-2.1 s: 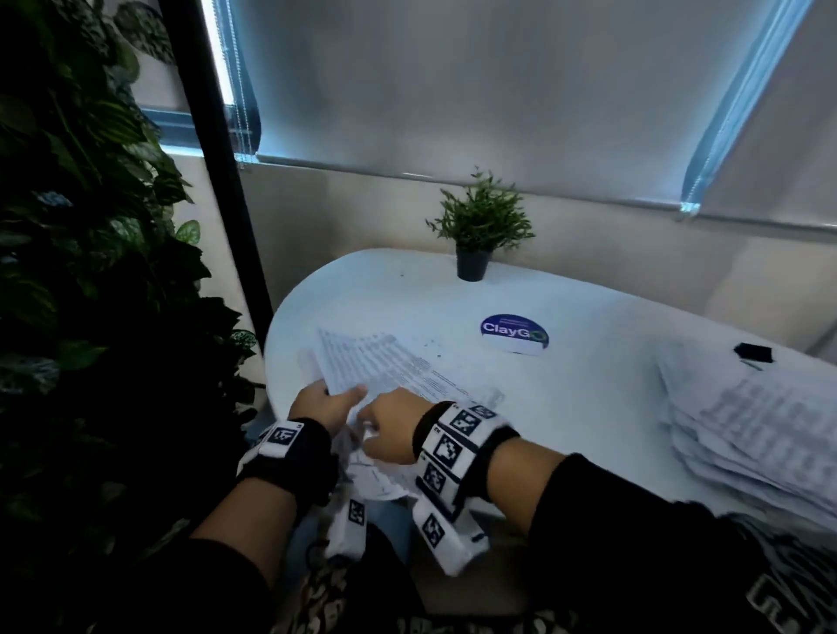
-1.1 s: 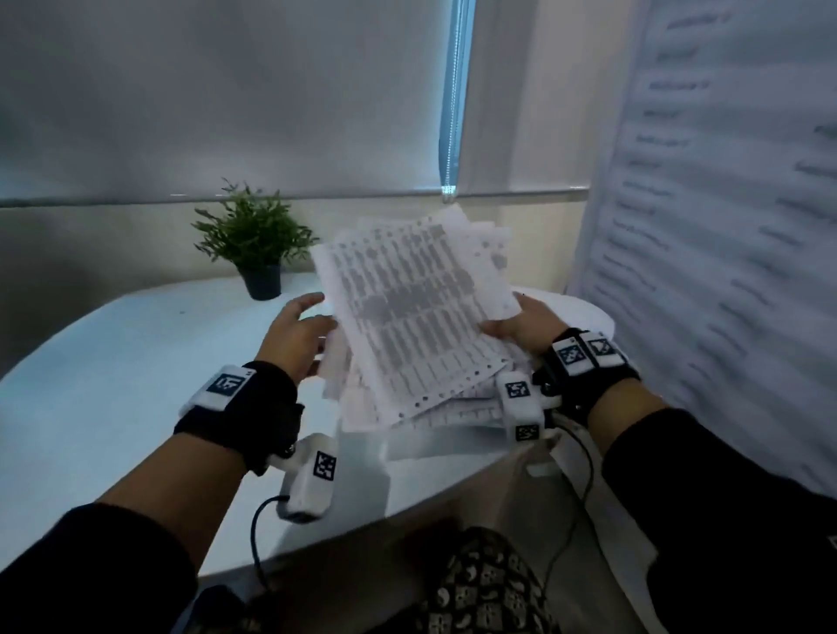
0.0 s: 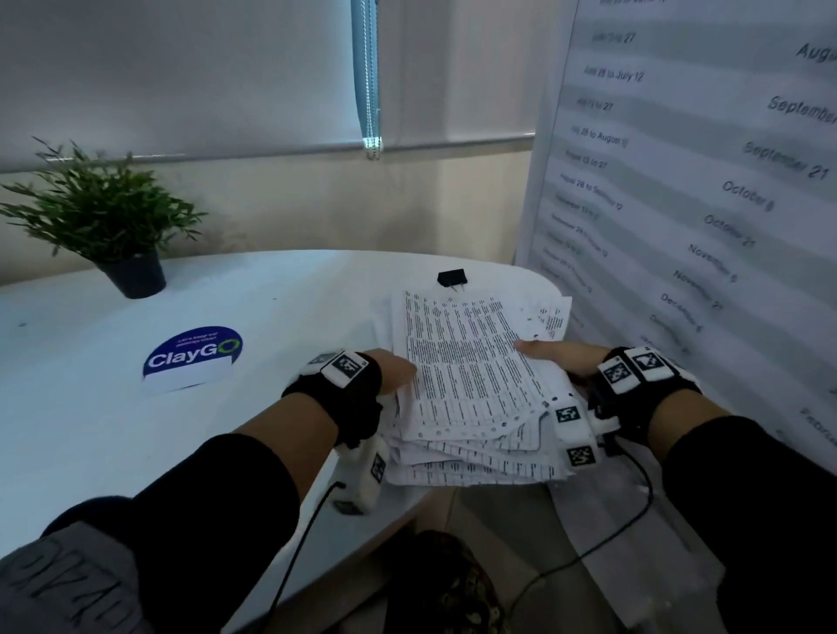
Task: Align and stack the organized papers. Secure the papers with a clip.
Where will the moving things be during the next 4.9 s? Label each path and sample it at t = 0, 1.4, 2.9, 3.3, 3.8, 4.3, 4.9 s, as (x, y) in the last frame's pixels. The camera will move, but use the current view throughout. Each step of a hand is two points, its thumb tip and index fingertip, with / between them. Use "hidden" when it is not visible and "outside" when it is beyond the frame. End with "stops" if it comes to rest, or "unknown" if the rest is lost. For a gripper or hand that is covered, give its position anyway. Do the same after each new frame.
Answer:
stack of printed papers: (468, 366) (82, 409) (83, 400) (101, 434) (127, 436) (59, 421) (74, 418)
left hand: (402, 359)/(382, 365) outside outside outside outside outside outside
right hand: (515, 348)/(504, 359) (155, 415)/(207, 339) (188, 324)/(230, 274) (175, 364)/(229, 283) (225, 401)/(242, 341) (135, 391)/(202, 299) (173, 396)/(222, 308)

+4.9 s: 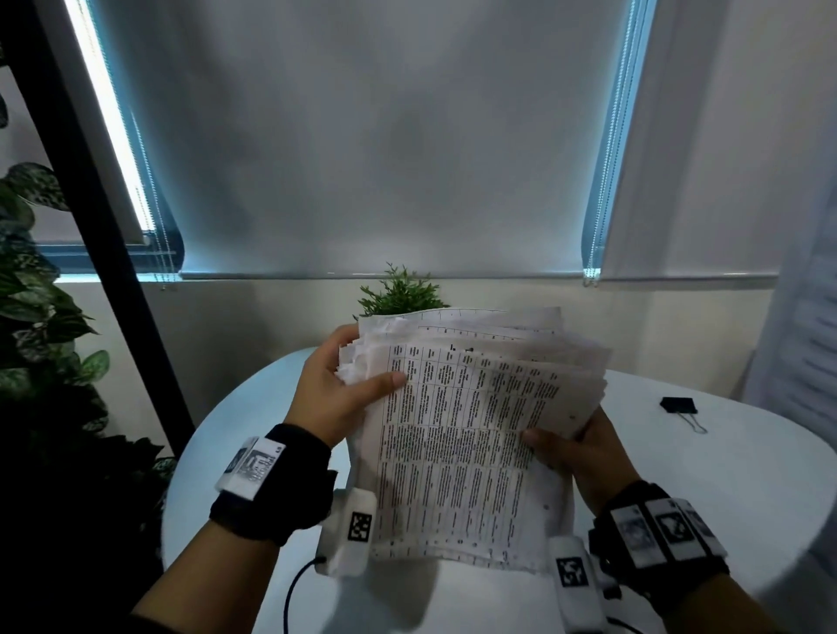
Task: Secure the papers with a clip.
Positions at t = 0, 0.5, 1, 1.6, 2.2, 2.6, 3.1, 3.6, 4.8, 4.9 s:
stack of printed papers: (466, 439) (465, 440) (458, 390) (454, 425) (455, 414) (457, 418) (465, 419) (462, 414) (466, 452) (469, 449)
left hand: (410, 384)/(384, 341) (414, 410)/(388, 360) (416, 405)/(383, 363) (414, 399)/(388, 362) (421, 374)/(385, 347) (422, 388)/(396, 359) (420, 382)/(374, 339) (432, 385)/(410, 363) (418, 416)/(378, 362) (433, 414)/(405, 380)
right hand: (517, 442)/(533, 389) (532, 399)/(555, 353) (502, 410)/(520, 363) (494, 405)/(508, 373) (495, 377)/(512, 354) (496, 390)/(509, 365) (524, 383)/(530, 346) (503, 381)/(512, 364) (540, 414)/(528, 371) (519, 433)/(514, 396)

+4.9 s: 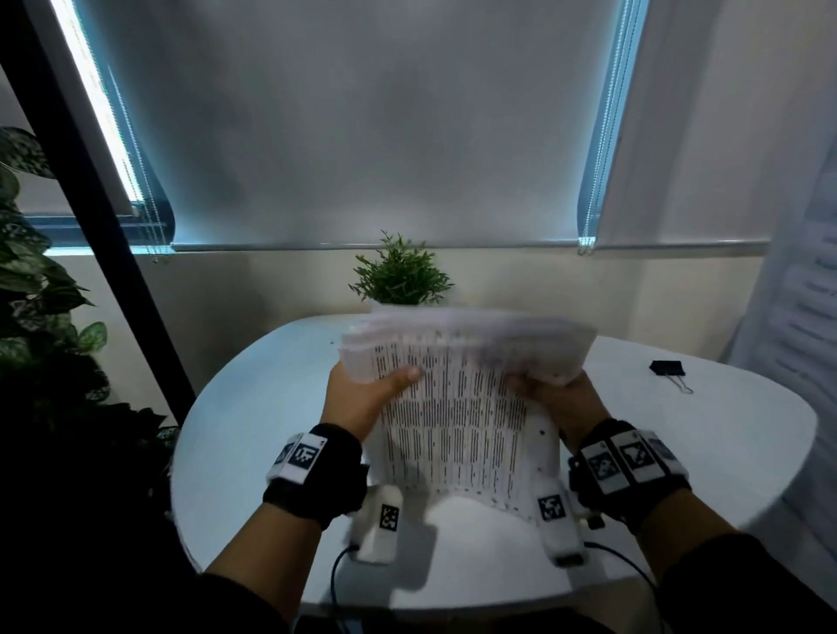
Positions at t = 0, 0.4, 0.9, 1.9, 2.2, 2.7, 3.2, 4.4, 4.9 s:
stack of printed papers: (464, 405) (463, 397) (466, 376) (465, 391) (469, 396) (456, 375) (454, 390) (458, 389) (439, 315)
left hand: (430, 372)/(403, 342) (430, 369)/(407, 341) (416, 336)/(378, 310) (432, 366)/(409, 341) (435, 376)/(409, 347) (427, 344)/(407, 320) (415, 358)/(377, 327) (420, 363)/(402, 342) (374, 323)/(375, 312)
right hand: (512, 388)/(508, 355) (494, 372)/(509, 341) (521, 345)/(535, 319) (506, 376)/(513, 350) (508, 390)/(515, 361) (488, 348)/(498, 320) (499, 363)/(506, 339) (491, 378)/(497, 351) (509, 365)/(504, 343)

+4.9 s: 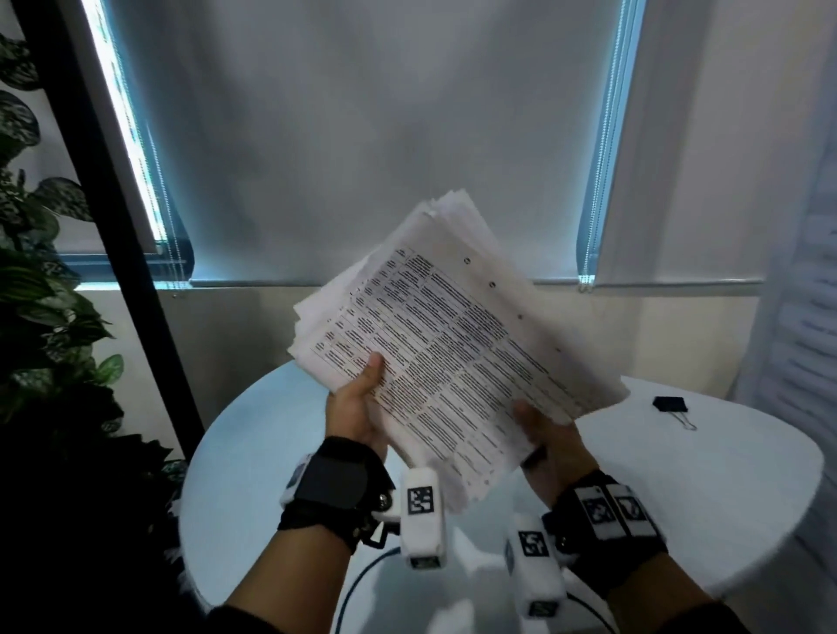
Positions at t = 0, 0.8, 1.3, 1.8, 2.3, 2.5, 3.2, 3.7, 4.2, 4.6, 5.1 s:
stack of printed papers: (445, 350) (466, 421) (468, 463) (470, 411) (463, 440) (468, 438) (467, 433) (465, 443) (470, 442) (475, 434) (467, 414)
left hand: (384, 357)/(384, 347) (400, 403)/(387, 383) (406, 450)/(384, 414) (420, 397)/(397, 383) (414, 424)/(391, 384) (422, 428)/(396, 381) (423, 412)/(379, 371) (423, 431)/(394, 388) (436, 409)/(395, 375) (444, 410)/(410, 376) (430, 396)/(398, 366)
right hand: (512, 398)/(507, 377) (514, 411)/(537, 366) (522, 448)/(527, 408) (516, 403)/(530, 385) (521, 446)/(526, 396) (523, 434)/(524, 403) (524, 419)/(529, 385) (520, 427)/(524, 393) (524, 430)/(526, 399) (519, 416)/(530, 397) (519, 408)/(536, 377)

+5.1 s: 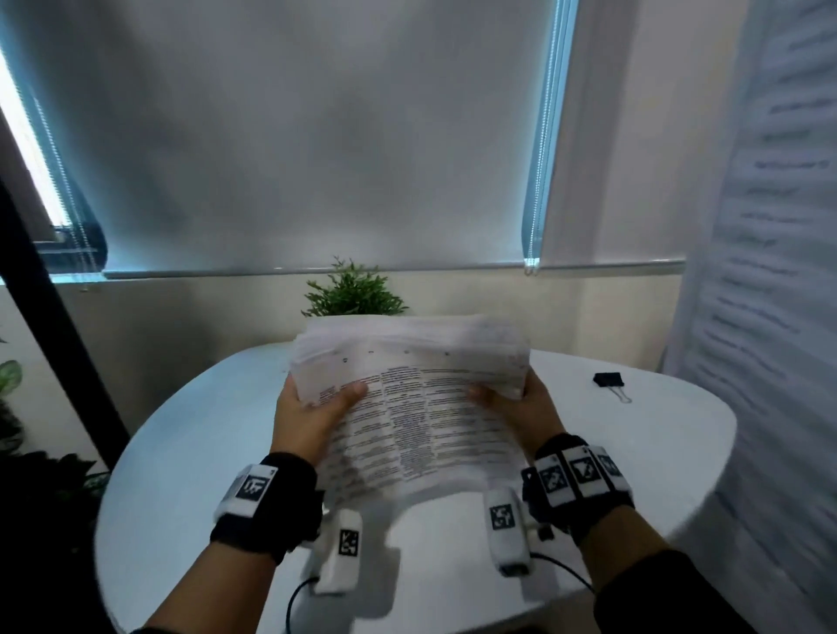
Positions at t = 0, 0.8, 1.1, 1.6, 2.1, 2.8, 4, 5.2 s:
stack of printed papers: (412, 405) (407, 424) (397, 409) (402, 422) (406, 440) (404, 441) (439, 406) (420, 428)
left hand: (372, 390)/(338, 360) (347, 388)/(311, 365) (348, 399)/(328, 378) (360, 413)/(320, 376) (362, 418)/(335, 395) (355, 412)/(325, 387) (396, 387)/(350, 317) (381, 412)/(355, 362)
right hand: (464, 396)/(481, 363) (467, 405)/(478, 366) (454, 406)/(466, 370) (453, 410)/(466, 374) (458, 438)/(465, 409) (455, 438)/(469, 396) (448, 380)/(470, 345) (491, 381)/(498, 351)

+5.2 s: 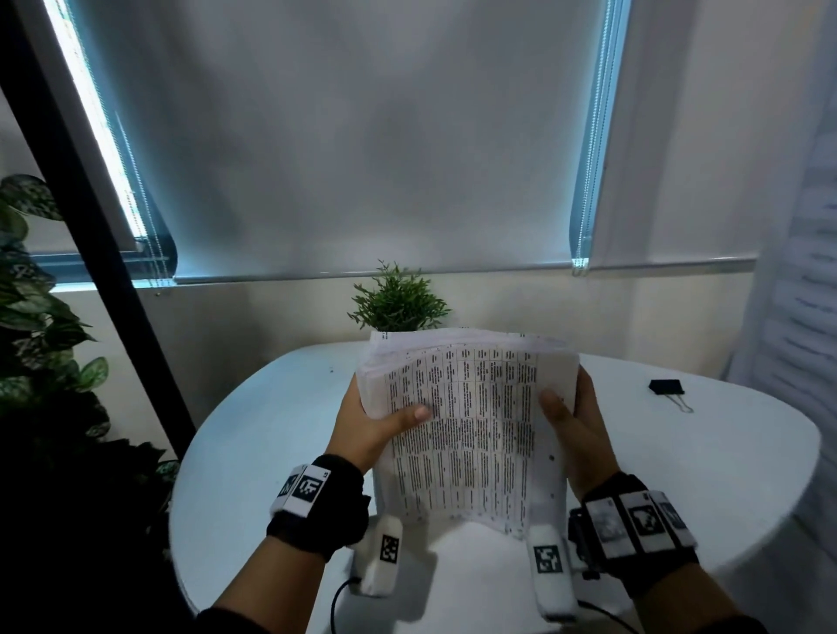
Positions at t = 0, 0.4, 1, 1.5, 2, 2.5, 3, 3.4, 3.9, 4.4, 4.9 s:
stack of printed papers: (468, 431) (472, 428) (467, 433) (458, 408) (456, 424) (450, 419) (455, 439) (455, 423) (454, 423) (453, 427) (456, 433)
left hand: (430, 414)/(403, 364) (439, 410)/(408, 364) (428, 416)/(404, 371) (419, 397)/(388, 360) (426, 402)/(409, 377) (408, 394)/(393, 373) (409, 424)/(388, 384) (419, 417)/(399, 385) (423, 438)/(400, 404) (416, 390)/(393, 359) (417, 409)/(390, 368)
right hand: (542, 386)/(548, 355) (543, 390)/(538, 371) (531, 401)/(533, 368) (499, 393)/(529, 354) (497, 397)/(507, 379) (484, 405)/(499, 364) (507, 439)/(502, 400) (496, 421)/(502, 389) (491, 433)/(493, 397) (502, 393)/(500, 364) (499, 408)/(508, 374)

